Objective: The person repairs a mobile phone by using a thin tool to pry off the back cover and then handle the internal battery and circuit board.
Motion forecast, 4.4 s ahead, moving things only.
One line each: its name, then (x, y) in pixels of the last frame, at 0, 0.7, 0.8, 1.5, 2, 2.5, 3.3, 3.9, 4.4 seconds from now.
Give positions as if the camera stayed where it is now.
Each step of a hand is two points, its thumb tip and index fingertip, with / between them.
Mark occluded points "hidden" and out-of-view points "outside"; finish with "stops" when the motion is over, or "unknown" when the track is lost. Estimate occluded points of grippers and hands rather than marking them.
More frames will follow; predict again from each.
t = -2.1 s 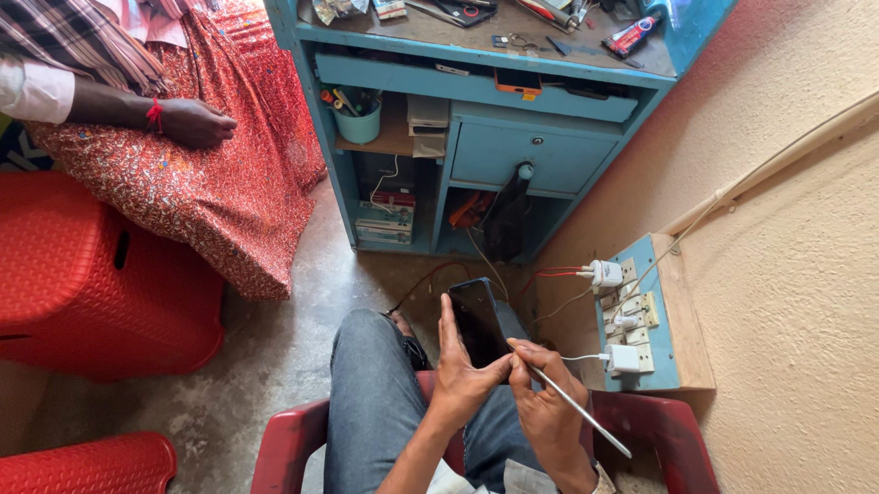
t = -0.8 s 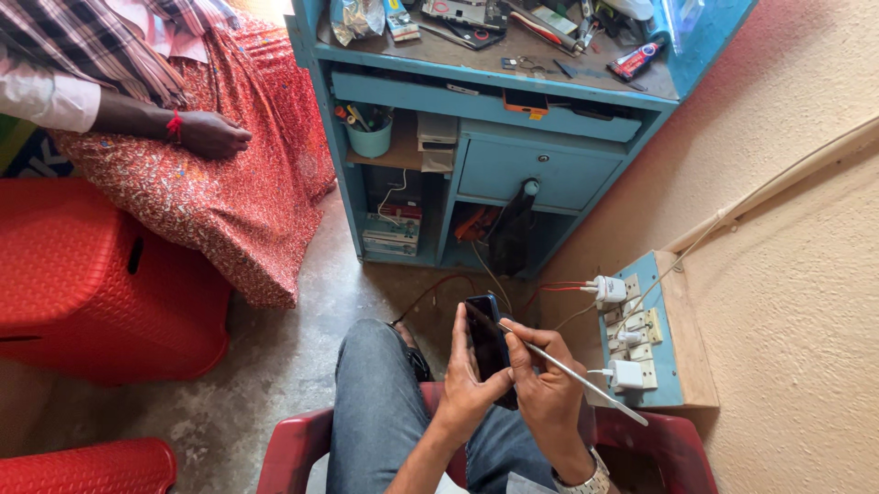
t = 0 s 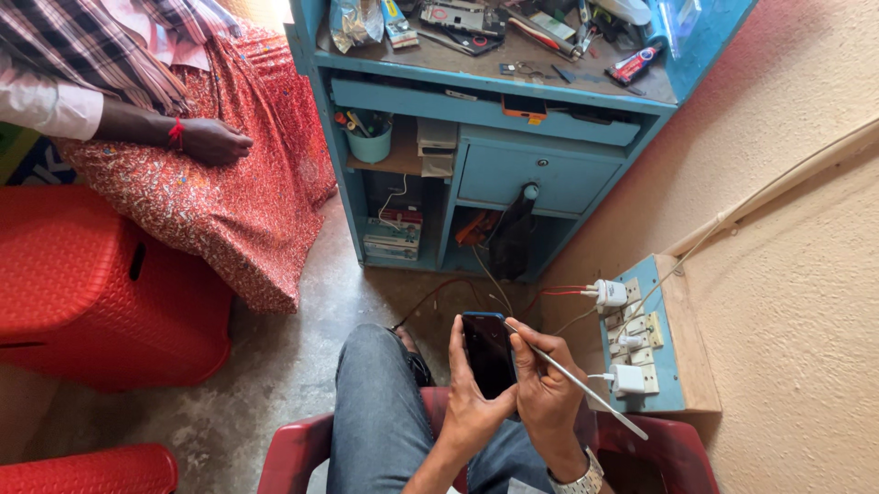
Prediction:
smartphone body: (489, 354) (498, 358) (497, 359) (497, 358) (503, 363) (503, 366) (503, 378) (514, 406) (514, 405)
thin metal pry tool: (577, 381) (605, 340) (608, 342) (605, 344) (579, 347) (570, 348) (571, 337) stops
left hand: (523, 384)/(455, 315) (515, 398)/(469, 316) (514, 397)/(467, 316) (511, 397)/(465, 314) (507, 405)/(477, 323) (504, 408)/(483, 328) (480, 415)/(500, 341) (488, 439)/(516, 376) (492, 439)/(516, 374)
right hand: (515, 340)/(518, 329) (539, 331)/(535, 324) (543, 332)/(539, 327) (537, 336)/(535, 330) (520, 339)/(516, 333) (518, 340)/(512, 335) (528, 346)/(523, 343) (537, 373)/(532, 372) (528, 376)/(532, 373)

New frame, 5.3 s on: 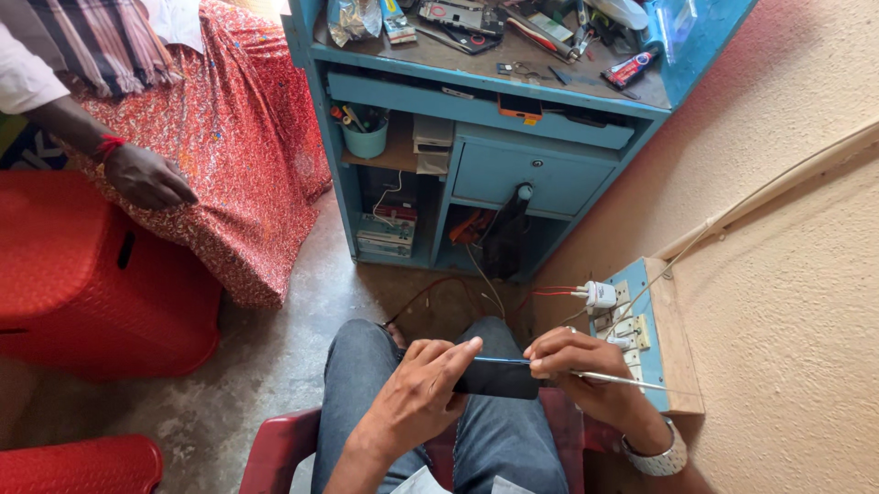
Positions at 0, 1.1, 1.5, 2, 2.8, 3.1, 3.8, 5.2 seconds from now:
smartphone body: (494, 377) (498, 389) (496, 389) (492, 392) (494, 393) (470, 377) (464, 379) (463, 363)
thin metal pry tool: (604, 377) (643, 373) (627, 380) (576, 386) (589, 337) (565, 340) (536, 361) (506, 337)
left hand: (461, 393)/(476, 338) (458, 408)/(477, 339) (457, 408)/(479, 344) (457, 418)/(479, 346) (471, 432)/(467, 359) (448, 401)/(479, 385) (436, 385)/(482, 383) (459, 341)/(479, 358)
right hand: (539, 376)/(538, 372) (552, 380)/(561, 374) (542, 380)/(546, 375) (525, 382)/(525, 378) (525, 345)/(524, 347) (536, 325)/(520, 315) (487, 349)/(500, 339) (475, 351)/(485, 319)

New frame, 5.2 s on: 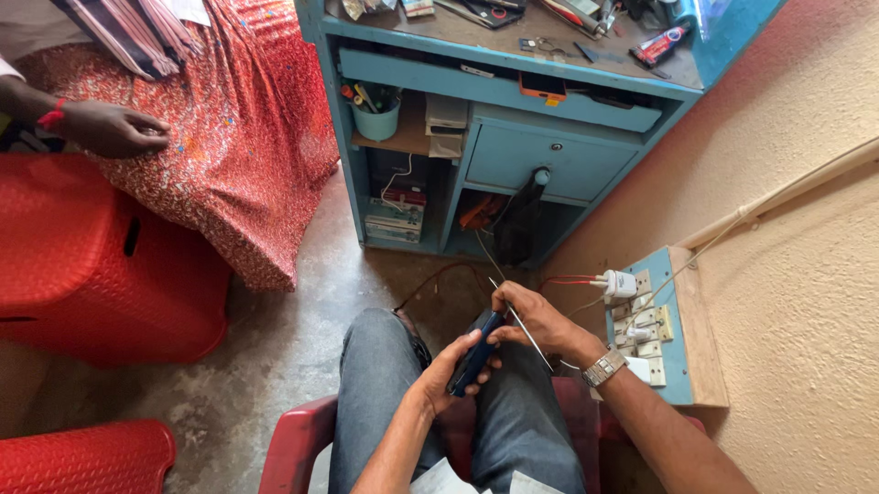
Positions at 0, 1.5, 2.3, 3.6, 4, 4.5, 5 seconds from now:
smartphone body: (477, 351) (475, 352) (471, 330) (461, 356) (464, 359) (463, 361) (468, 368)
blue phone back cover: (478, 351) (476, 352) (472, 330) (461, 356) (464, 359) (463, 361) (468, 368)
thin metal pry tool: (522, 325) (521, 326) (500, 376) (507, 338) (515, 330) stops
left hand: (473, 329)/(492, 346) (470, 327)/(498, 335) (463, 331)/(470, 321) (441, 327)/(484, 327) (446, 329)/(490, 335) (449, 331)/(490, 338) (454, 335)/(496, 350)
right hand: (490, 340)/(500, 307) (494, 341)/(506, 312) (473, 361)/(473, 336) (480, 334)/(485, 312) (485, 338)/(493, 320) (484, 343)/(495, 323) (490, 352)/(502, 332)

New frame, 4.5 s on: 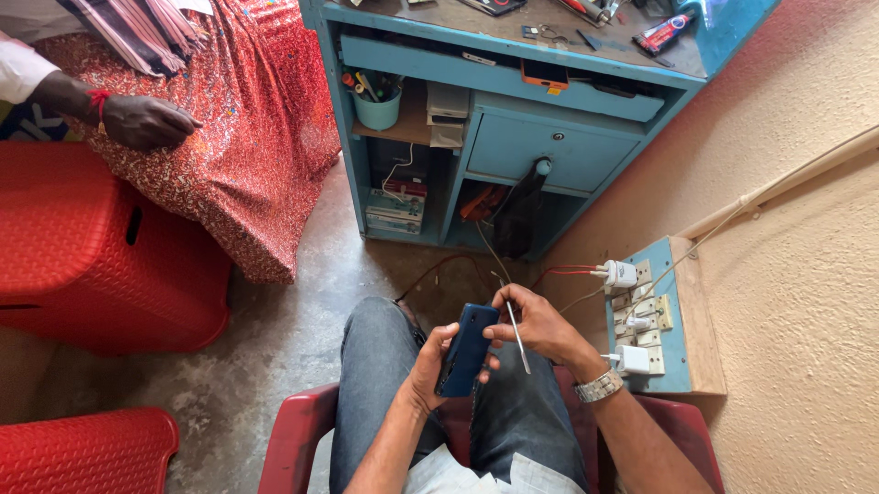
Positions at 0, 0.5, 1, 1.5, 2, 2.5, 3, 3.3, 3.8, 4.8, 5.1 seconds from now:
smartphone body: (466, 351) (471, 357) (480, 317) (507, 334) (501, 333) (476, 333) (467, 312) (463, 312) (476, 317) (442, 317) (441, 314)
blue phone back cover: (466, 351) (471, 357) (480, 317) hidden hidden hidden (469, 311) (465, 312) (478, 316) (442, 317) (441, 314)
thin metal pry tool: (514, 325) (520, 324) (516, 368) (552, 341) (553, 341) (525, 376) (536, 389) (524, 390) (530, 365) (508, 375) (490, 380)
left hand: (451, 321)/(492, 328) (456, 325)/(498, 340) (482, 324)/(470, 304) (508, 347)/(494, 315) (498, 338)/(484, 308) (480, 323)/(476, 300) (467, 307)/(466, 283) (459, 310)/(463, 282) (474, 319)/(468, 284) (396, 293)/(456, 273) (395, 288)/(453, 272)
right hand: (486, 333)/(497, 314) (492, 342)/(504, 322) (489, 351)/(484, 330) (524, 316)/(504, 311) (520, 318)/(499, 309) (482, 365)/(483, 318) (484, 369)/(480, 337) (481, 368)/(478, 333) (487, 337)/(481, 321) (473, 347)/(485, 321) (445, 380)/(479, 327)

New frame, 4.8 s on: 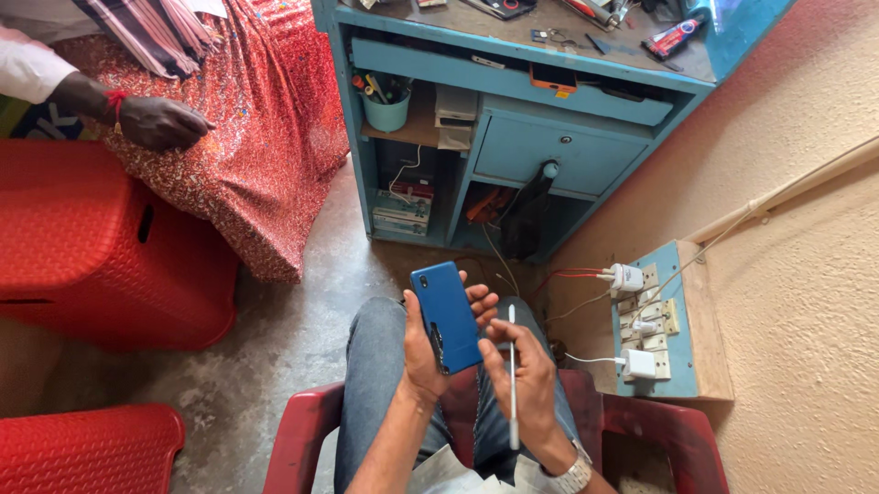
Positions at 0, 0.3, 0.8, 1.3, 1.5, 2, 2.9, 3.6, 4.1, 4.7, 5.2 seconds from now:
smartphone body: (446, 317) (446, 313) (442, 314) (440, 315) (439, 316) (436, 317) (433, 315) (433, 314) (433, 317) (436, 316) (439, 298)
blue phone back cover: (446, 317) (446, 313) (444, 312) (440, 313) (439, 314) (436, 314) (433, 312) (434, 308) (438, 310) (468, 274) (488, 254)
thin metal pry tool: (512, 376) (494, 381) (498, 395) (525, 379) (543, 379) (527, 390) (524, 400) (527, 394) (518, 387) (520, 366) (564, 330)
left hand: (402, 292)/(461, 273) (400, 287)/(459, 272) (407, 288)/(455, 285) (412, 288)/(422, 291) (405, 289)/(423, 297) (398, 290)/(423, 301) (394, 294)/(417, 302) (397, 296)/(412, 289) (397, 303)/(414, 258) (409, 286)/(418, 253) (416, 272)/(429, 238)
right hand: (478, 347)/(490, 321) (449, 380)/(484, 327) (466, 362)/(476, 338) (496, 341)/(492, 319) (498, 351)/(494, 324) (479, 360)/(480, 346) (481, 359)/(479, 347) (496, 347)/(490, 335) (471, 359)/(476, 331) (496, 327)/(500, 305) (524, 294)/(516, 281)

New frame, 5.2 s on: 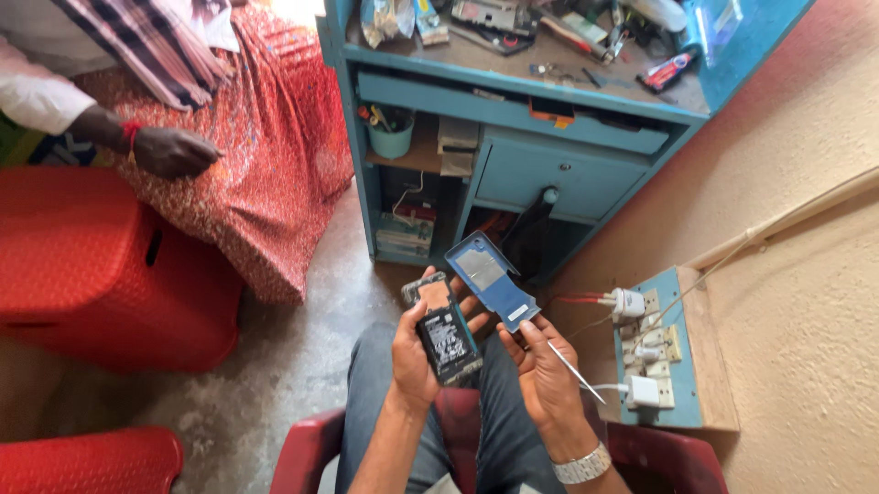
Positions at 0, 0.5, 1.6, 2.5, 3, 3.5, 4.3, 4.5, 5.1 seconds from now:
smartphone body: (442, 327) (435, 319) (438, 319) (438, 327) (441, 312) (431, 308) (428, 341) stops
blue phone back cover: (492, 281) (596, 83) (565, 78) stops
thin metal pry tool: (567, 362) (663, 132) (620, 59) (619, 84) stops
left hand: (420, 300)/(433, 266) (414, 291)/(427, 260) (401, 287)/(436, 269) (401, 294)/(444, 280) (408, 284)/(450, 271) (399, 287)/(435, 268) (393, 320)/(440, 300) stops
right hand: (527, 323)/(519, 309) (628, 112)/(629, 114) (618, 90)/(649, 97) (629, 50)/(629, 49) unknown

